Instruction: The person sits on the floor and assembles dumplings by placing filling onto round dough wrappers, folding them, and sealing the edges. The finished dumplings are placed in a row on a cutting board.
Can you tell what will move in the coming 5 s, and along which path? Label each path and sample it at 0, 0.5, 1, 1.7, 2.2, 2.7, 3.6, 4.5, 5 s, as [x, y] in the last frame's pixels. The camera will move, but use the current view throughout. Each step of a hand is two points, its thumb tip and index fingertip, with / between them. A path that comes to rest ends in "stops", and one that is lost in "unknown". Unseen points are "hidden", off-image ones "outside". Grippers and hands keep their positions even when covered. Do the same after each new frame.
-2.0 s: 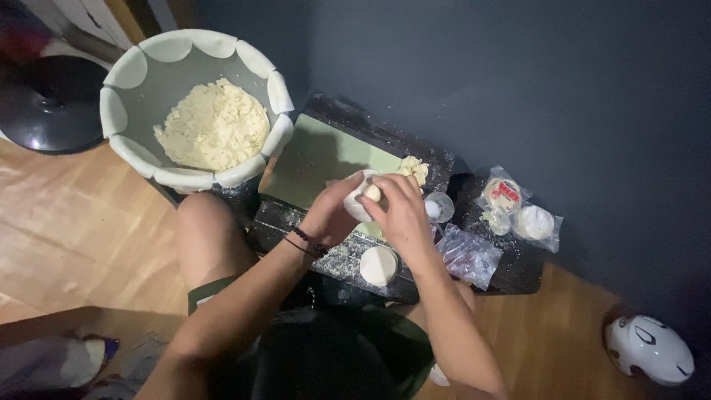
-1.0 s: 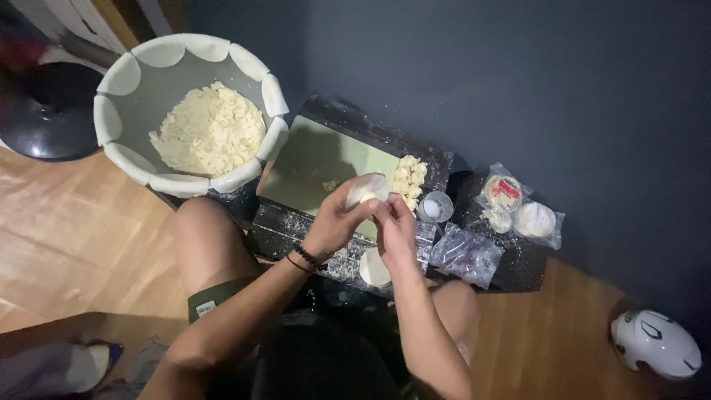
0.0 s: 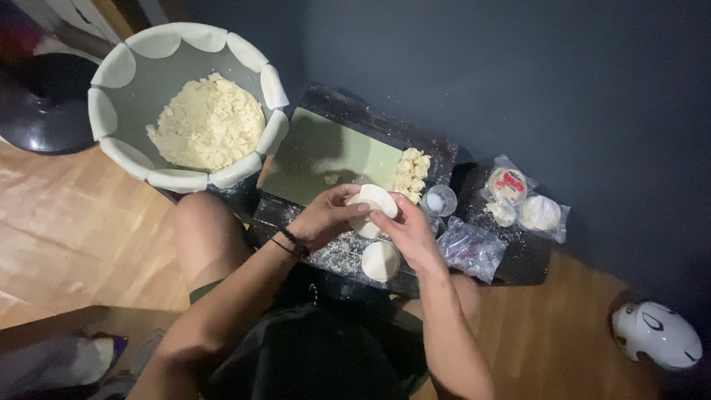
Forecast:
dumpling wrapper with filling: [371, 208] [364, 208] [359, 206] [357, 209] [357, 211] [361, 221] stops
left hand: [374, 205]/[371, 193] [368, 208]/[363, 195] [371, 209]/[363, 197] [378, 222]/[367, 205] [369, 221]/[363, 209] [373, 226]/[370, 213] [361, 210]/[353, 204] [363, 222]/[364, 210] [361, 214]/[363, 207]
right hand: [367, 215]/[375, 196] [377, 210]/[379, 198] [373, 213]/[379, 204] [374, 213]/[377, 205] [369, 215]/[371, 205] [376, 218]/[379, 206] [361, 218]/[365, 218] [363, 225]/[365, 214] [387, 223]/[380, 213]

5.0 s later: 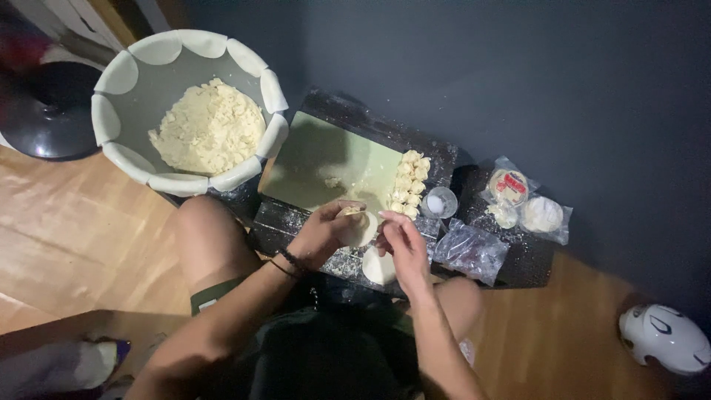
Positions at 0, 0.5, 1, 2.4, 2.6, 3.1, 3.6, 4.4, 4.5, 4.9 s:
dumpling wrapper with filling: [358, 224] [363, 227] [364, 223] [367, 223] [372, 225] [366, 218] [371, 222] [378, 222] [378, 225] [379, 228]
left hand: [362, 216]/[365, 209] [373, 222]/[376, 214] [371, 220]/[377, 209] [373, 215]/[377, 206] [372, 222]/[379, 213] [369, 210]/[370, 205] [378, 238]/[377, 210] [380, 243]/[377, 207] [380, 245]/[379, 207] [390, 258]/[389, 211]
right hand: [388, 225]/[382, 215] [378, 226]/[382, 217] [378, 232]/[381, 216] [385, 230]/[386, 213] [384, 223]/[389, 217] [376, 232]/[382, 215] [389, 226]/[388, 218] [394, 239]/[398, 220] [395, 237]/[396, 220] [398, 234]/[395, 224]

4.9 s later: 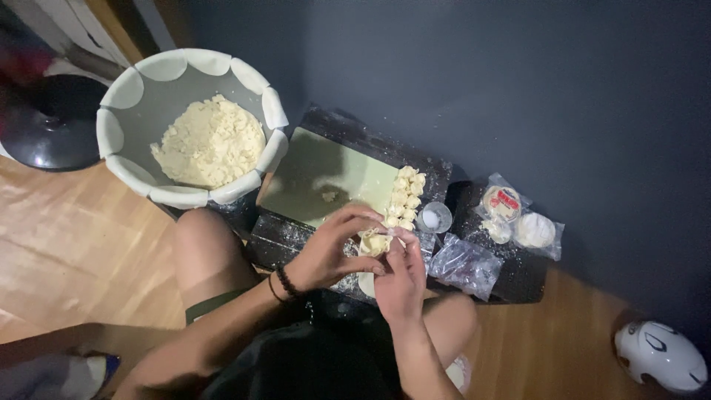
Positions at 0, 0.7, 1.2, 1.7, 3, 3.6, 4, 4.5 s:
dumpling wrapper with filling: [375, 242] [365, 238] [365, 235] [363, 241] [358, 254] [356, 259] [357, 258] [348, 235]
left hand: [386, 272]/[385, 226] [394, 266]/[391, 241] [394, 250]/[382, 233] [386, 245]/[374, 232] [374, 263]/[368, 249] [370, 274]/[366, 255] [377, 267]/[370, 252] [365, 247]/[360, 231]
right hand: [393, 248]/[391, 239] [386, 247]/[365, 233] [397, 262]/[386, 240] [358, 237]/[378, 209] [354, 252]/[370, 223] [355, 252]/[367, 223] [357, 253]/[372, 225] [363, 241]/[369, 224]

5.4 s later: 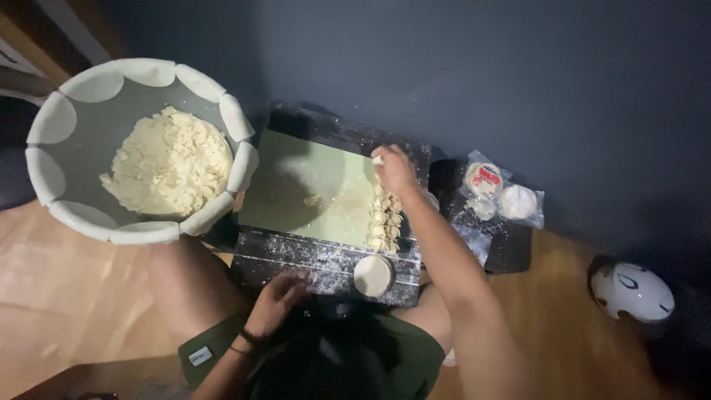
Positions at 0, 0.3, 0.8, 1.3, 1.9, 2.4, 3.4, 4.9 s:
round white dough wrapper: [243, 168] [243, 168] [243, 168] [243, 168] [243, 168] [243, 168] [243, 168] [247, 148]
left hand: [302, 284]/[307, 277] [304, 288]/[308, 285] [316, 277]/[321, 274] [313, 243]/[318, 232] [386, 266]/[388, 231] [320, 247]/[330, 232] [336, 291]/[338, 284] [261, 145]/[248, 147]
right hand: [377, 168]/[371, 160] [375, 163]/[362, 161] [374, 166]/[364, 160] [326, 172]/[326, 149] [389, 234]/[370, 217] [389, 258]/[388, 251] [373, 269]/[377, 270] [359, 285]/[362, 275]

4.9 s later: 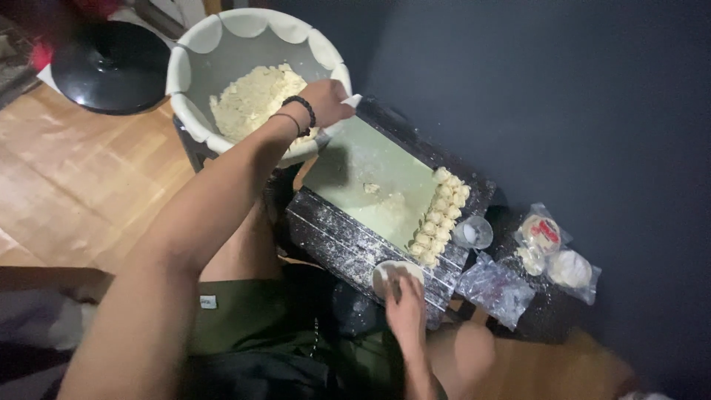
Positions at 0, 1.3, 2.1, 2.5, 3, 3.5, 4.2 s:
round white dough wrapper: [339, 116] [419, 245] [437, 236] [380, 221] [416, 248] [429, 246] [441, 232]
metal spoon: hidden hidden hidden hidden [496, 253] [509, 269] [482, 262]
left hand: [355, 115]/[342, 113] [421, 237]/[423, 241] [407, 224]/[419, 233] [390, 221]/[388, 216] [422, 239]/[421, 237] [433, 245]/[438, 234] [452, 218]/[454, 220]
right hand: [389, 283]/[393, 278] [429, 264]/[431, 253] [426, 250]/[429, 250] [426, 274]/[430, 267] [489, 245]/[485, 249] [540, 288]/[532, 284] [518, 279]/[508, 280]

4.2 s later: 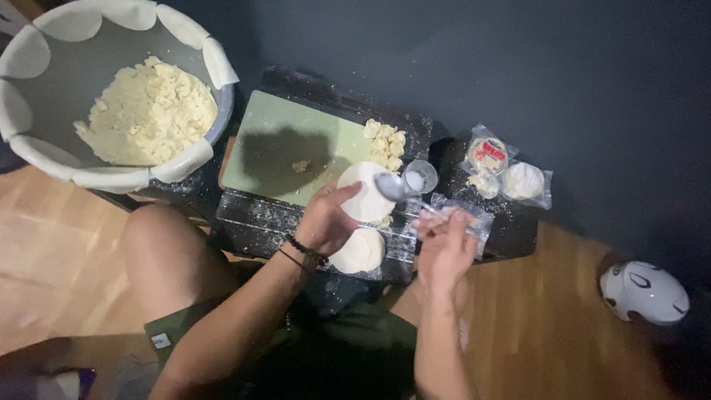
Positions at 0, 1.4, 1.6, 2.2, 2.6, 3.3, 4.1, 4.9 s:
round white dough wrapper: [366, 191] [355, 189] [353, 188] [363, 218] [330, 209] [339, 212] [351, 215] [344, 209]
metal spoon: [422, 204] [378, 226] [412, 226] [393, 228] [460, 184] [452, 192] [411, 204] [418, 203]
left hand: [367, 174]/[374, 174] [331, 170]/[346, 177] [335, 167]/[347, 175] [348, 184]/[364, 206] [342, 204]/[348, 196] [336, 181]/[349, 185] [343, 183]/[365, 192] [336, 183]/[348, 188]
right hand: [460, 210]/[451, 215] [412, 228]/[405, 232] [449, 228]/[437, 230] [418, 208]/[407, 224] [488, 184]/[472, 193] [482, 192]/[471, 197] [439, 199]/[428, 201] [451, 205]/[437, 205]

